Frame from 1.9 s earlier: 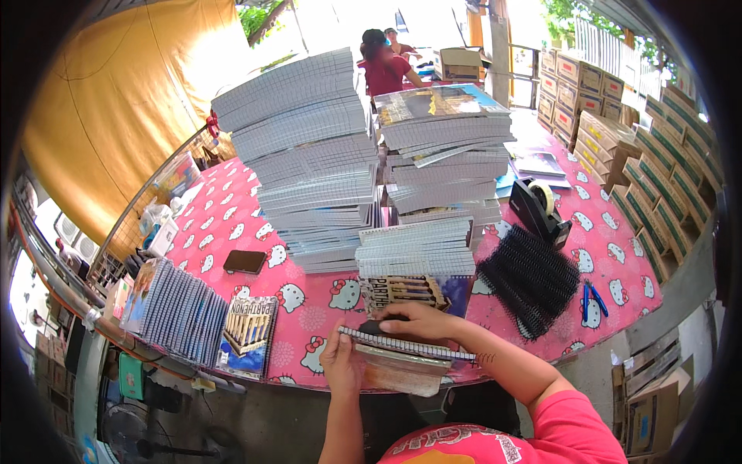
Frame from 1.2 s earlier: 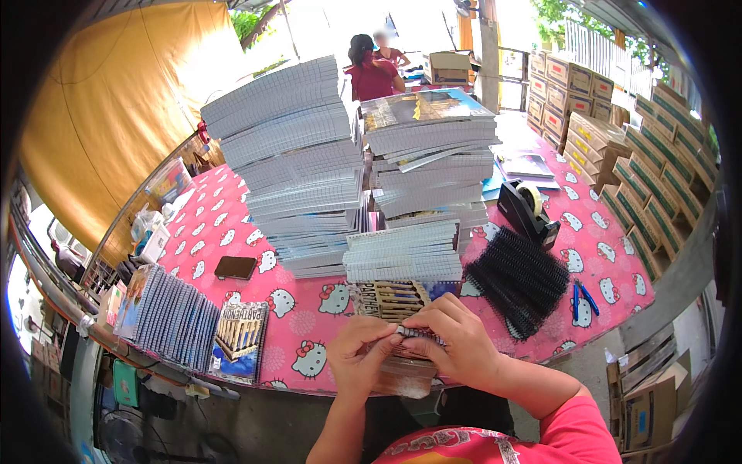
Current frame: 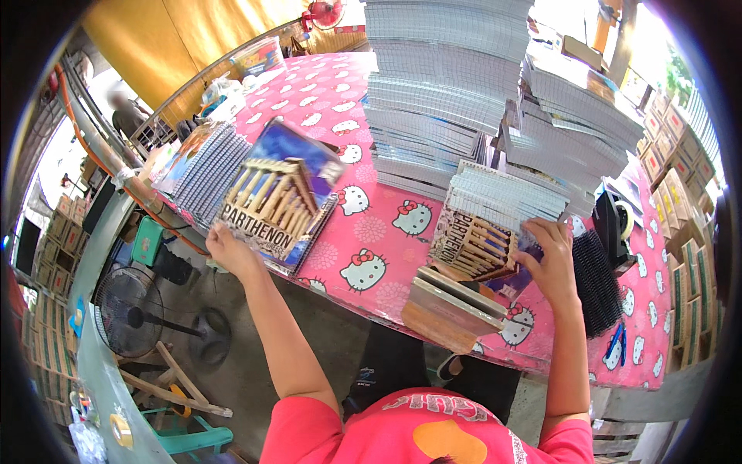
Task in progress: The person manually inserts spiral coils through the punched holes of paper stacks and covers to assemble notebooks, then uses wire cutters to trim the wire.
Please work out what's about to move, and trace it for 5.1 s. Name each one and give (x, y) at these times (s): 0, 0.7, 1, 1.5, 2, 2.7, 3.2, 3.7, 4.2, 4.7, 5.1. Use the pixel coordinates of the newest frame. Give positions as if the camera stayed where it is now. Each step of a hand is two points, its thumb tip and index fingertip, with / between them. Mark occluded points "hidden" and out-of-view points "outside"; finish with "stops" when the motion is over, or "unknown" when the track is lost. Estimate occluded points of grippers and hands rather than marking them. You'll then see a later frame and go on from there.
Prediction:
Parthenon notebook: (278, 191) (283, 222) (319, 223) stops
Parthenon notebook: (481, 251) (492, 242) (460, 268) (455, 289) (455, 297) (436, 307) (424, 293) (432, 289) (434, 287) (432, 290) (431, 292)
black spiral coil: hidden hidden hidden hidden hidden hidden (562, 296) (576, 341) (539, 330) (530, 334) (516, 337)
left hand: (218, 224)/(222, 225) (298, 246)/(298, 229) (410, 276)/(409, 235) (409, 264)/(408, 238) (407, 272)/(405, 250) (406, 286)/(399, 223) (390, 237)/(395, 224) (504, 332)/(505, 292) (490, 323)/(497, 310) (488, 323)/(494, 316) (485, 325)/(491, 319)
right hand: (526, 249)/(532, 222) (550, 239)/(558, 229) (535, 279)/(546, 261) (516, 336)/(523, 327) (523, 328)/(528, 318) (506, 344)/(529, 300) (562, 283)/(569, 274) (568, 313)/(571, 279) (524, 333)/(521, 316) (519, 338)/(521, 323) (516, 340)/(513, 328)

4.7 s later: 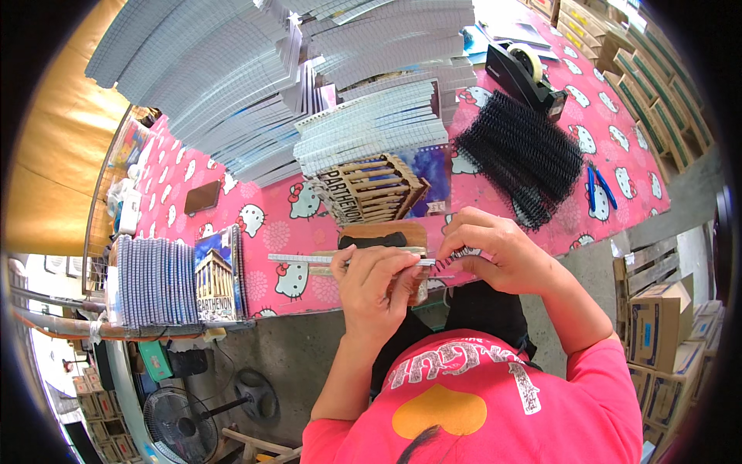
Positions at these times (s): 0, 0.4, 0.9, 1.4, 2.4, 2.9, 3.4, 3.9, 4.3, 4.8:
Parthenon notebook: (351, 260) (353, 261) (356, 260) (350, 257) (350, 261) (400, 258) (390, 261) (380, 263) (373, 265) (362, 260)
black rubber pad: (372, 240) (372, 240) (398, 237) (438, 235) (426, 218) (421, 228) (417, 234) (394, 241) (378, 234) (369, 233)
black spiral coil: (466, 254) (453, 265) (462, 269) (470, 257) (483, 270) (496, 256) (494, 269) (470, 276) (432, 260) (411, 260)
left hand: (414, 267)/(411, 258) (412, 270)/(410, 263) (437, 268)/(434, 246) (428, 260)/(420, 246) (422, 271)/(410, 239) (398, 269)/(382, 238) (388, 269)/(358, 217) (359, 265)/(338, 218) (349, 265)/(322, 229) (304, 260)/(276, 241)
right hand: (458, 264)/(446, 250) (455, 268)/(442, 259) (405, 244)/(377, 233) (455, 253)/(416, 236) (440, 218)/(411, 220) (436, 236)/(414, 226) (437, 240)/(406, 230) (413, 249)/(381, 248) (383, 246)/(372, 234) (378, 229)/(351, 231)

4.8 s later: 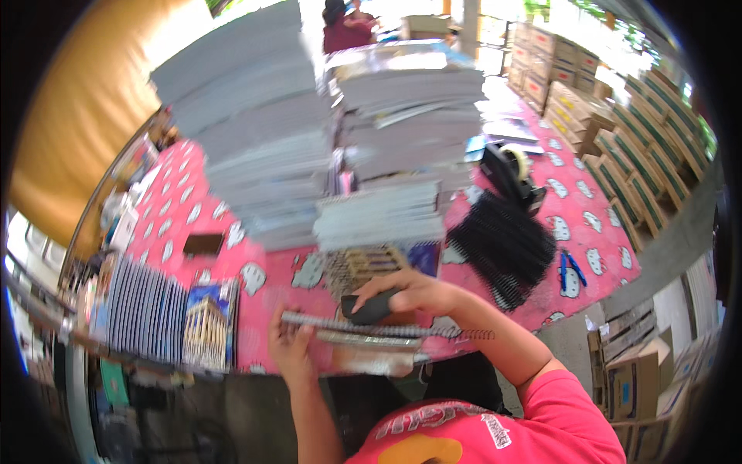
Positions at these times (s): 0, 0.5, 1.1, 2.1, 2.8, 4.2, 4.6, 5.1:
Parthenon notebook: (359, 331) (355, 328) (354, 333) (355, 341) (211, 323) (222, 322) stops
Parthenon notebook: (380, 264) (380, 264) (380, 264) (380, 264) (380, 264) (358, 317) (360, 333) (360, 325)
black rubber pad: (371, 307) (352, 298) (362, 301) hidden (364, 303) stops
black spiral coil: (412, 332) (387, 326) (383, 321) (370, 318) hidden hidden hidden hidden
black spiral coil: hidden hidden hidden hidden hidden hidden (486, 252) (488, 282)
left hand: (308, 323)/(281, 302) (307, 319)/(289, 300) (333, 322)/(322, 300) (376, 320)/(368, 305) (245, 318)/(218, 300) (302, 326)/(297, 305) (293, 313)/(293, 295) (436, 330)/(417, 298)
right hand: (389, 305)/(360, 304) (348, 306)/(340, 300) (382, 337)/(360, 294) (373, 336)/(377, 308) (410, 238)/(406, 226) (451, 324)/(451, 314) (477, 260)/(482, 251) (477, 287)/(470, 259)

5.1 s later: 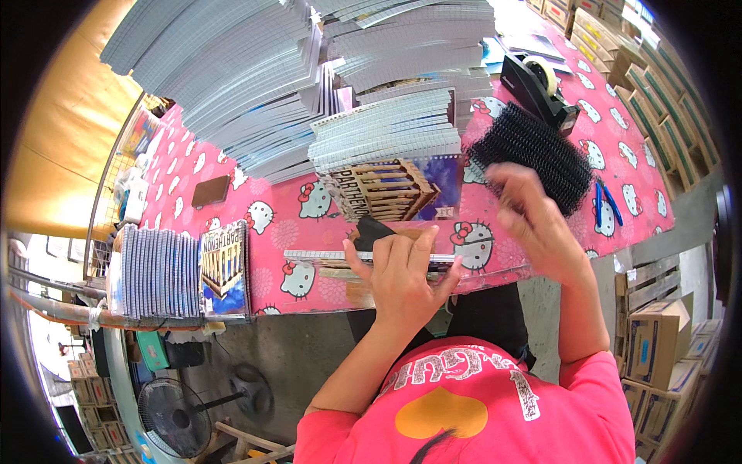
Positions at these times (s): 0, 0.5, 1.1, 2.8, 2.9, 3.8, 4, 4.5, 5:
black rubber pad: (373, 231) (373, 231) (373, 231) (409, 240) (407, 237) (444, 252) (457, 256) (419, 260) (379, 240)
black spiral coil: (516, 209) (478, 252) (472, 261) (469, 284) (468, 281) (499, 282) (506, 280) (482, 271) (443, 271)
left hand: (456, 262)/(432, 225) (438, 272)/(442, 256) (435, 275)/(439, 261) (447, 279)/(440, 261) (451, 277)/(445, 258) (404, 275)/(370, 230) (401, 275)/(364, 230) (373, 275)/(330, 224) (346, 260)/(291, 231)
right hand: (503, 214)/(495, 179) (477, 262)/(462, 245) (478, 262)/(461, 252) (428, 244)/(420, 245) (425, 242)/(417, 244) (451, 250)/(436, 233) (458, 255)/(428, 242) (436, 254)/(402, 253) (387, 239)/(376, 231)

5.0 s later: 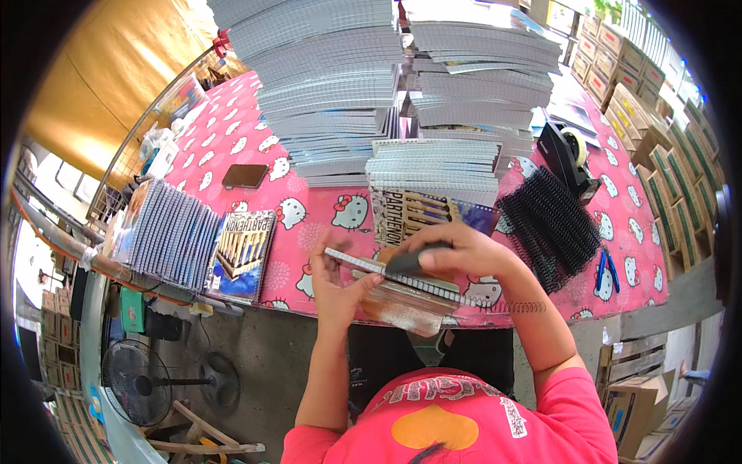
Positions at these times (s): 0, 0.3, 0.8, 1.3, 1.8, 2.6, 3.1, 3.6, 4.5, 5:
Parthenon notebook: (394, 280) (406, 279) (409, 278) (416, 274) (432, 288) (450, 293) (420, 278) (240, 252) stops
Parthenon notebook: (431, 217) (431, 217) (431, 217) (431, 217) (431, 217) (431, 217) (431, 217) (431, 217) (419, 252) (413, 266)
black rubber pad: (415, 260) (415, 246) (393, 243) (400, 249) (447, 253) stops
black spiral coil: (464, 298) (447, 285) (426, 283) (431, 274) (436, 273) (457, 289) (438, 265) (263, 254) stops
left hand: (377, 273)/(331, 234) (363, 265)/(337, 238) (348, 257)/(340, 236) (352, 254)/(347, 234) (422, 278)/(418, 263) (421, 292)/(423, 282) (382, 259)/(372, 249) (232, 266)/(206, 254) (344, 256)/(338, 236) (352, 259)/(347, 238)
right hand: (425, 260)/(411, 253) (416, 250)/(412, 240) (402, 237)/(378, 243) (406, 246)/(400, 230) (431, 309)/(444, 256) (432, 300)/(445, 277) (430, 303)/(452, 221) (462, 209)/(461, 186) (500, 257)/(536, 207) (475, 307)/(475, 291)

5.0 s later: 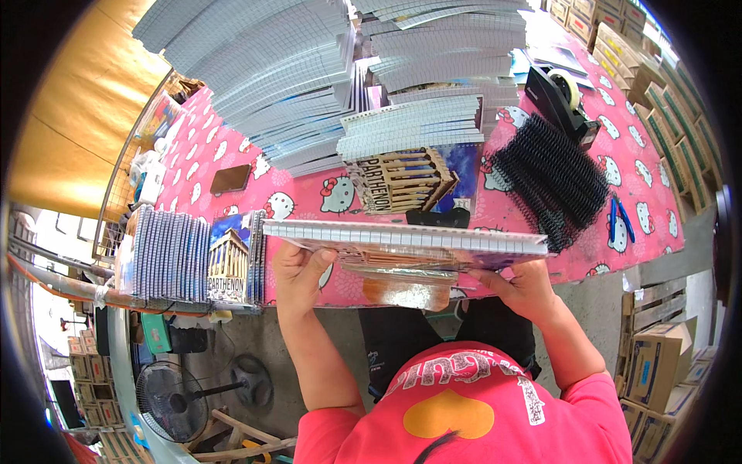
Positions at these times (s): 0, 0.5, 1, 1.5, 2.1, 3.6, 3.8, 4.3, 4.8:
Parthenon notebook: (403, 242) (380, 257) (384, 262) (387, 253) (384, 255) (388, 257) (384, 255) (379, 255) (378, 261)
Parthenon cover sheet: (413, 180) (413, 180) (413, 180) (413, 180) (413, 180) (430, 198) (444, 187) (439, 188) (453, 215)
black rubber pad: (438, 218) (438, 218) (438, 218) (438, 218) (438, 218) (470, 229) (476, 221) (450, 235) (496, 218)
black spiral coil: hidden (519, 195) (522, 225) (497, 255) (486, 265) (499, 271) (493, 269) (506, 263) (501, 270)
left hand: (332, 250)/(324, 228) (309, 246)/(307, 221) (475, 279)/(446, 236) (457, 271)/(459, 251) (456, 272)/(459, 258) (468, 272)/(460, 253) (462, 267)/(454, 252) (455, 264)/(446, 248) (440, 270)/(426, 249)
right hand: (476, 277)/(473, 260) (499, 203)/(507, 184) (520, 227)/(507, 201) (496, 262)/(486, 247) (493, 273)/(482, 259) (485, 254)/(469, 217) (481, 254)/(472, 221) (470, 256)/(448, 230) (509, 241)/(503, 221)

